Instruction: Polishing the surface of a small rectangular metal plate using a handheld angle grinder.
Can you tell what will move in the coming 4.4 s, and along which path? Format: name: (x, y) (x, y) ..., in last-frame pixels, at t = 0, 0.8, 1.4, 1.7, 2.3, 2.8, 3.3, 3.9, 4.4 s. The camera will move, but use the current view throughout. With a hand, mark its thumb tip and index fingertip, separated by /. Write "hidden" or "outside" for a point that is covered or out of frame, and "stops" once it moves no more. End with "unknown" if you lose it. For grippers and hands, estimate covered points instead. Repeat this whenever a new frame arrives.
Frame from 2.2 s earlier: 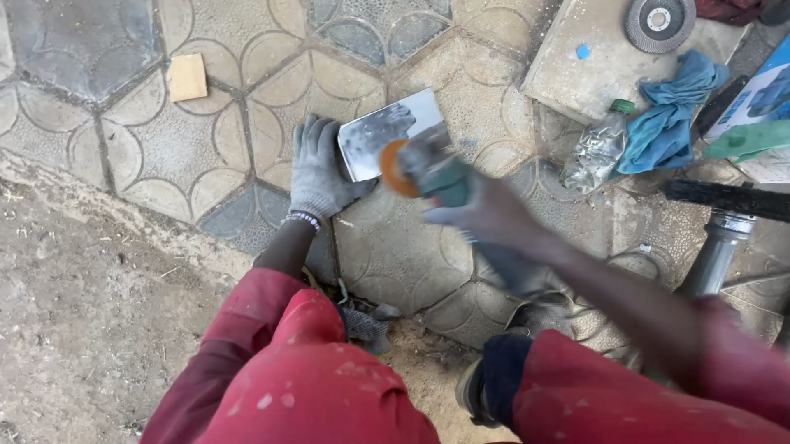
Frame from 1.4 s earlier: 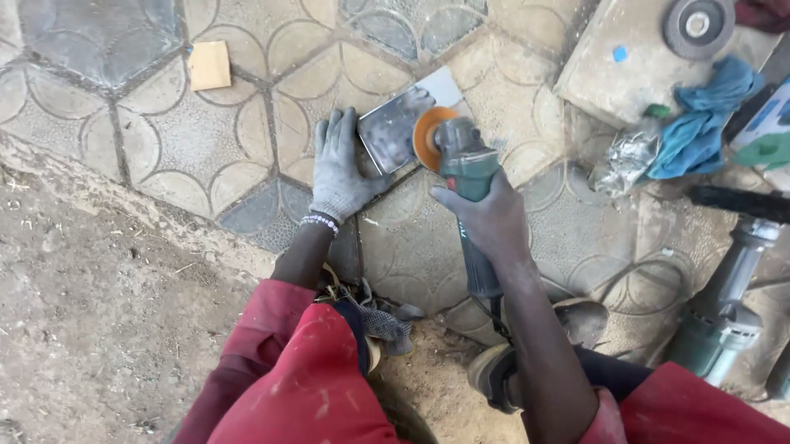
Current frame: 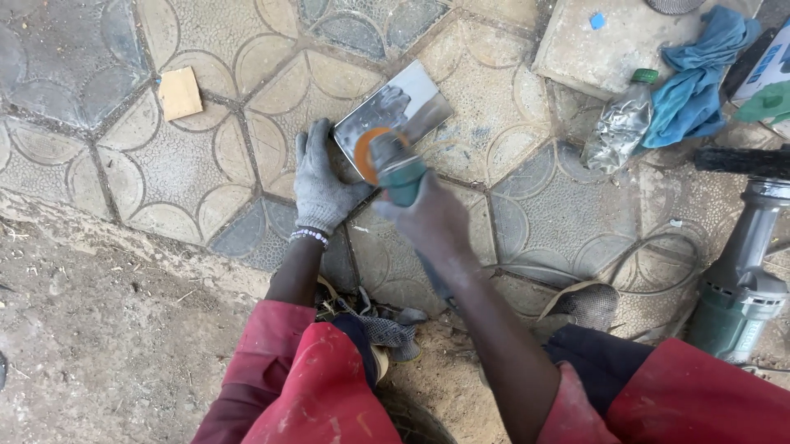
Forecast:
small green angle grinder with orange disc: (402, 176) (412, 151) (426, 138) (430, 139) (417, 144) (397, 157) (405, 159) (449, 145) (460, 146)
right hand: (376, 201)/(406, 186) (388, 175)/(418, 159) (397, 162)/(434, 145) (398, 164)/(442, 150) (389, 167)/(426, 152) (372, 181)/(407, 163) (382, 185)/(415, 169) (419, 170)/(455, 155) (429, 171)/(469, 157)

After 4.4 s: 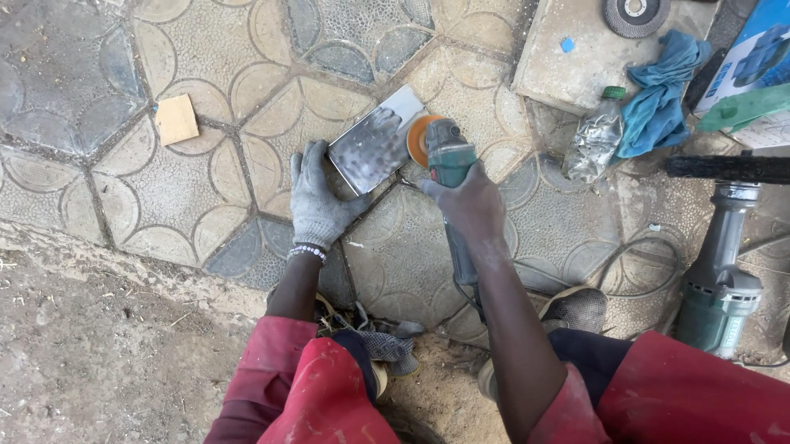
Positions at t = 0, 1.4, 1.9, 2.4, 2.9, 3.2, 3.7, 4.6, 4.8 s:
small green angle grinder with orange disc: (452, 162) (397, 170) (416, 151) (427, 138) (434, 130) (400, 150) (397, 148) (386, 144) (406, 125)
right hand: (424, 186)/(461, 172) (370, 193)/(397, 177) (387, 175)/(418, 160) (399, 161)/(430, 147) (404, 156)/(442, 141) (379, 173)/(406, 158) (377, 173)/(405, 156) (364, 171)/(392, 146) (383, 155)/(414, 133)

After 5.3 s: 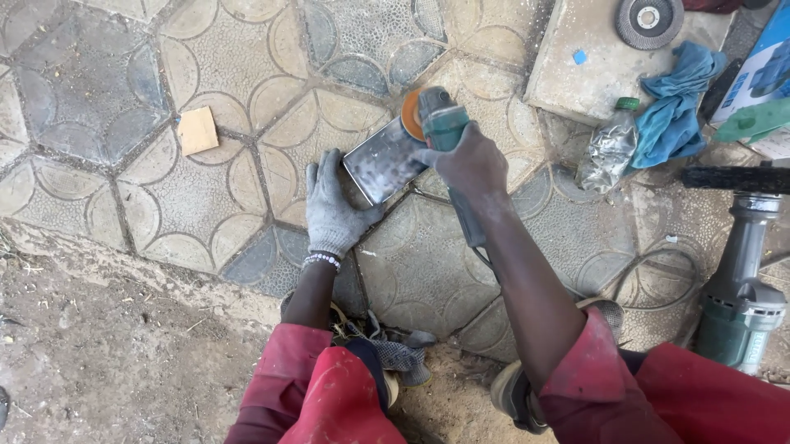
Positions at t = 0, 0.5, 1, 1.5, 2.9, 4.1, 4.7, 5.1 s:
small green angle grinder with orange disc: (446, 127) (423, 146) (434, 135) (458, 135) (443, 144) (395, 164) (393, 163) (402, 166)
right hand: (420, 156)/(451, 137) (401, 172)/(432, 154) (411, 162)/(448, 144) (434, 164)/(466, 144) (420, 170)/(455, 154) (376, 191)/(407, 172) (373, 187)/(397, 168) (372, 193)/(403, 177)

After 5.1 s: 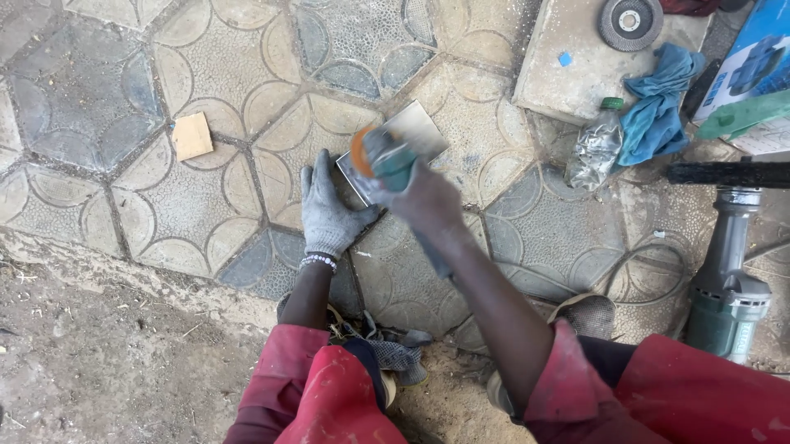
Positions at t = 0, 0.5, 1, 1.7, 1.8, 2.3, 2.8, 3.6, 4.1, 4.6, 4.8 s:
small green angle grinder with orange disc: (395, 166) (425, 152) (437, 146) (411, 152) (399, 154) (420, 138) (417, 140) (428, 140) (427, 138) (409, 160) (431, 144)
right hand: (366, 193)/(396, 178) (394, 173)/(428, 160) (413, 169)/(443, 156) (384, 176)/(415, 158) (381, 180)/(411, 160) (390, 165)/(425, 146) (385, 169)/(420, 150) (395, 164)/(429, 150) (398, 165)/(426, 151) (376, 186)/(407, 171) (403, 170)/(435, 155)

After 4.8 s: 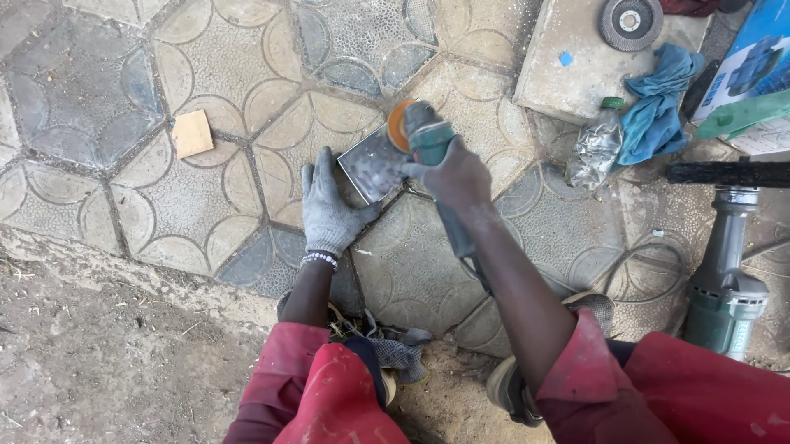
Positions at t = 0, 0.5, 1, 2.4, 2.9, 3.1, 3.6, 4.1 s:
small green angle grinder with orange disc: (432, 142) (434, 133) (460, 155) (457, 179) (449, 178) (445, 183) (447, 176) (446, 154)
right hand: (405, 168)/(436, 153) (408, 160)/(438, 141) (433, 182)/(462, 162) (427, 198)/(458, 188) (421, 201)/(456, 186) (419, 207)/(451, 193) (419, 199)/(451, 186) (426, 181)/(455, 164)

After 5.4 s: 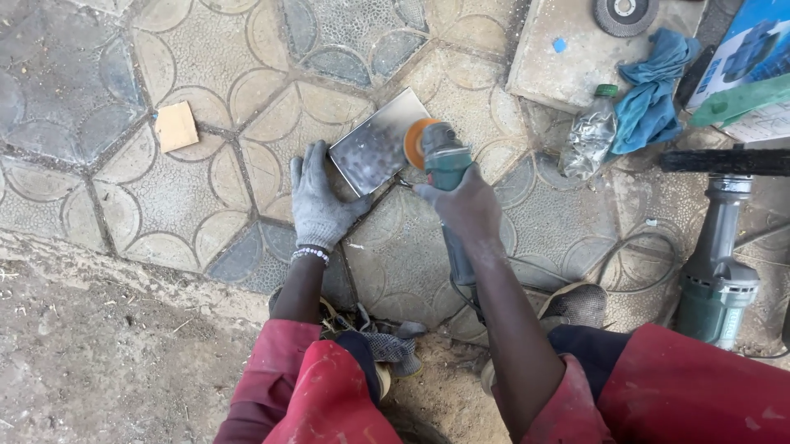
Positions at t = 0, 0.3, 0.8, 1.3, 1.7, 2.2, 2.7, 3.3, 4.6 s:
small green angle grinder with orange disc: (447, 165) (449, 164) (440, 164) (432, 157) (439, 157) (428, 147) (432, 155) (414, 133) (391, 145)
right hand: (420, 192)/(453, 178) (418, 184)/(453, 171) (412, 187)/(450, 174) (409, 180)/(443, 166) (414, 178)/(449, 166) (402, 171)/(436, 157) (404, 181)/(438, 167) (394, 158)/(419, 141) (370, 172)/(392, 156)

